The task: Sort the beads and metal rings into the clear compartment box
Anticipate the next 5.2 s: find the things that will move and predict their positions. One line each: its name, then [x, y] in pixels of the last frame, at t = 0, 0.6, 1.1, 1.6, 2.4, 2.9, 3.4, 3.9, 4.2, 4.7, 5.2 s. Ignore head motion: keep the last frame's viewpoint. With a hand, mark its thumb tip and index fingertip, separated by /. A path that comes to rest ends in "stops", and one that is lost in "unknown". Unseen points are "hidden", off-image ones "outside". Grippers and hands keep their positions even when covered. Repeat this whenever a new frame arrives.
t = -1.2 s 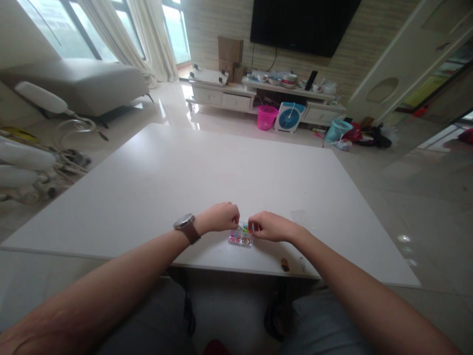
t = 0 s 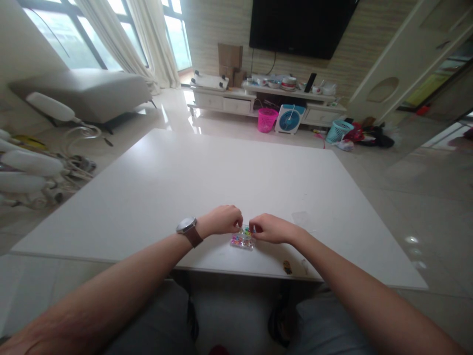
clear compartment box of beads: [242, 239] [242, 239] [242, 238] [243, 237] [242, 237] [251, 229] [306, 213] [299, 214] [291, 215] [284, 220] [285, 221]
right hand: [255, 236]/[253, 237] [255, 236]/[254, 237] [255, 236]/[254, 236] [258, 234]/[254, 234] [253, 236]/[250, 230] [258, 237]/[248, 217] [302, 221]/[306, 207] [297, 221]/[301, 212] [286, 219]/[292, 211] [288, 230]/[273, 209] [290, 229]/[275, 210]

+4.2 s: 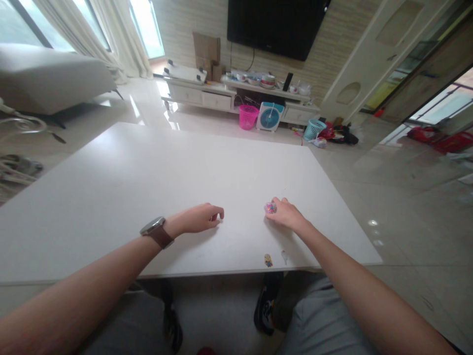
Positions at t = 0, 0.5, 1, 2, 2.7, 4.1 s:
clear compartment box of beads: [271, 209] [264, 215] [266, 215] [258, 221] stops
right hand: [267, 213]/[272, 206] [269, 224]/[254, 205] [270, 223]/[256, 205] [258, 212]/[257, 213] [257, 216]/[252, 216] [256, 214]/[254, 216]

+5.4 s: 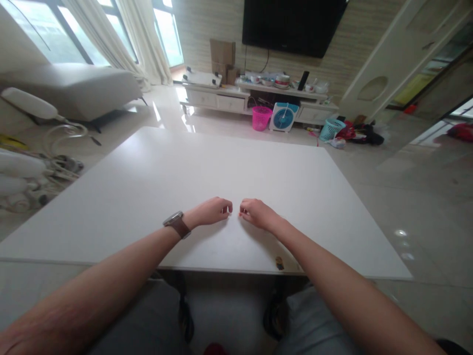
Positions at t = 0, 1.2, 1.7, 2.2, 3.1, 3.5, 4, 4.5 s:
left hand: [226, 215]/[231, 216] [234, 221]/[242, 216] [230, 222]/[236, 220] [228, 223]/[236, 220] [227, 223]/[235, 220] [226, 221]/[234, 216] [225, 219]/[227, 221] [227, 223]/[235, 217]
right hand: [242, 215]/[242, 217] [271, 234]/[259, 212] [269, 235]/[254, 214] [268, 233]/[254, 215] [270, 236]/[254, 212] [267, 237]/[254, 211] [266, 233]/[255, 212] [259, 235]/[250, 213]

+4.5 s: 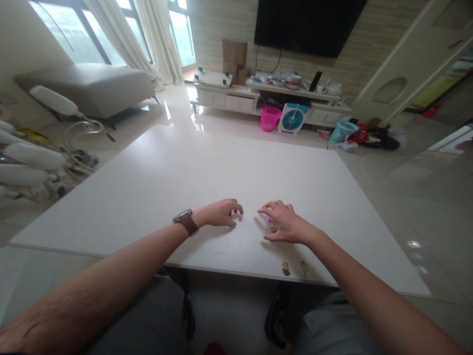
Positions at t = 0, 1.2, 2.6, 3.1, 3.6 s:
purple bead: [240, 218] hidden [229, 228] [229, 228] hidden
right hand: [266, 237]/[257, 214] [263, 237]/[255, 217] [277, 216]/[277, 216] [277, 214]/[277, 214] [276, 219]/[276, 222]

